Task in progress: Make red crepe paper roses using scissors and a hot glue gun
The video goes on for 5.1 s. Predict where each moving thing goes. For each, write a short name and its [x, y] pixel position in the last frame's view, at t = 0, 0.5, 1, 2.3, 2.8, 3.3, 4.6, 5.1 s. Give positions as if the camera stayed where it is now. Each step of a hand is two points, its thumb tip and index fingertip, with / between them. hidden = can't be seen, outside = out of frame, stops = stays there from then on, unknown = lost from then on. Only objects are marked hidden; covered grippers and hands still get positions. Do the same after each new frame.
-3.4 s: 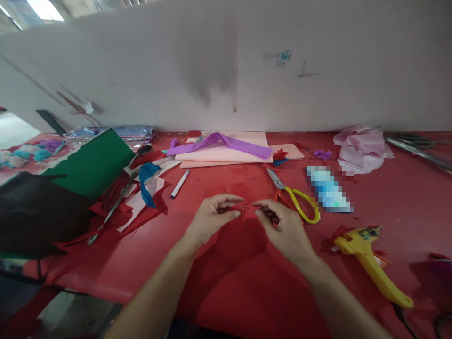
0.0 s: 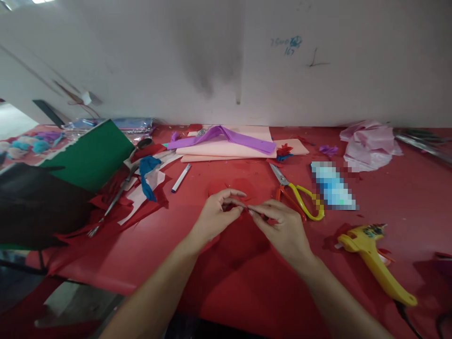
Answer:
red crepe paper petal on thin wire: [246, 207] [247, 208] [253, 194] [258, 195] [261, 195] stops
left hand: [243, 209]/[247, 198] [245, 208]/[247, 198] [264, 216]/[260, 205] [260, 203]/[256, 203] [259, 211]/[256, 204] [255, 207]/[255, 203] [255, 210]/[253, 206] [261, 210]/[254, 207]
right hand: [255, 211]/[247, 208] [256, 213]/[249, 212] [261, 202]/[262, 200] stops

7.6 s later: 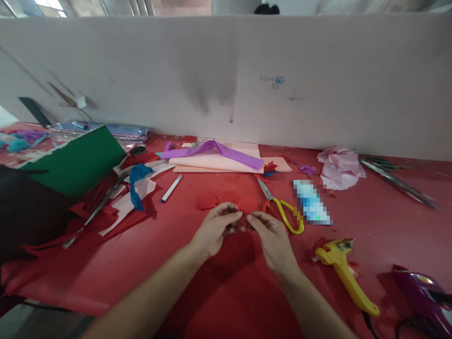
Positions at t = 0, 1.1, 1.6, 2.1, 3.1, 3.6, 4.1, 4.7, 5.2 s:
red crepe paper petal on thin wire: [246, 206] [243, 212] [231, 240] [218, 242] stops
yellow hot glue gun: [342, 266] [342, 266] [346, 275] [351, 267] [259, 257] [250, 255] [251, 253] [251, 250] [247, 249]
left hand: [244, 214]/[238, 212] [246, 225]/[243, 221] [228, 247]/[223, 244] [214, 256]/[214, 251] [200, 251]/[214, 245] [210, 267]/[221, 257] [208, 263]/[219, 256] stops
right hand: [247, 216]/[246, 217] [251, 216]/[252, 218] [333, 267]/[334, 255] [346, 271]/[352, 263] [255, 271]/[270, 287] [250, 270]/[251, 272] unknown

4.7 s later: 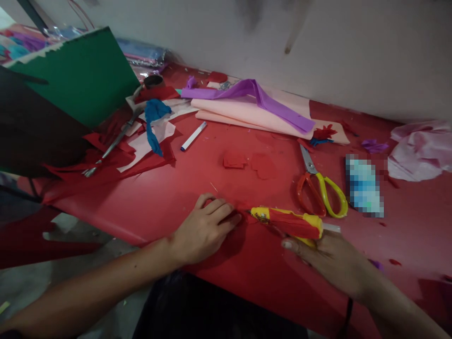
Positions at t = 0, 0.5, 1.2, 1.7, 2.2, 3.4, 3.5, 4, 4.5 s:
red crepe paper petal on thin wire: [244, 208] [243, 208] [249, 213] [247, 211] [252, 181] [287, 162] [288, 162] [303, 158] [291, 161]
yellow hot glue gun: [292, 226] [287, 223] [328, 218] [360, 248] [402, 288] [400, 276] stops
left hand: [231, 223]/[242, 219] [230, 224]/[241, 220] [231, 225]/[242, 222] [223, 197]/[230, 197] [234, 191]/[234, 196] [278, 174]/[273, 170] [280, 175]/[275, 169] [293, 176]/[287, 168] [295, 173]/[287, 177]
right hand: [284, 235]/[281, 241] [279, 234]/[273, 237] [320, 232]/[321, 235] unknown

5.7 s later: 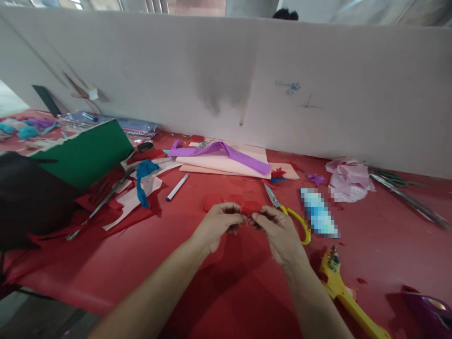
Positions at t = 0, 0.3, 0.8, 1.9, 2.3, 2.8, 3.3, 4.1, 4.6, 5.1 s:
left hand: [247, 220]/[246, 219] [245, 219]/[243, 214] [250, 222]/[248, 217] [249, 216]/[240, 213] [251, 215]/[244, 208] [248, 210]/[247, 211] [250, 210]/[246, 211] [248, 209]/[247, 211] [251, 216]/[246, 215] [250, 218]/[246, 213]

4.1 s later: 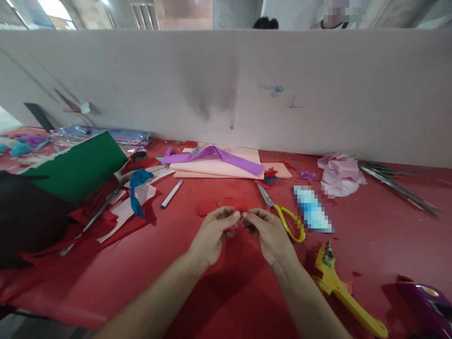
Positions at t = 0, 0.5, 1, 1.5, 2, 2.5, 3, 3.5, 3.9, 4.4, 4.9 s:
red crepe paper petal on thin wire: [242, 207] [241, 208] [242, 210] [241, 209] [237, 205] [243, 204] [232, 210] [232, 212] [229, 209] stops
left hand: [238, 211]/[237, 213] [242, 217]/[237, 217] [241, 220]/[237, 214] [238, 214]/[238, 215] [232, 211]/[232, 210] [242, 223]/[241, 216] [240, 218]/[238, 213] [240, 218]/[235, 211] [237, 213]/[232, 210] stops
right hand: [242, 213]/[246, 217] [242, 213]/[247, 214] [243, 215]/[247, 215] [244, 213]/[248, 215] [243, 211]/[242, 209] [247, 210]/[247, 210] [240, 218]/[239, 218] [242, 222]/[236, 218] [244, 224]/[235, 216] [245, 224]/[237, 213] [239, 220]/[234, 215]

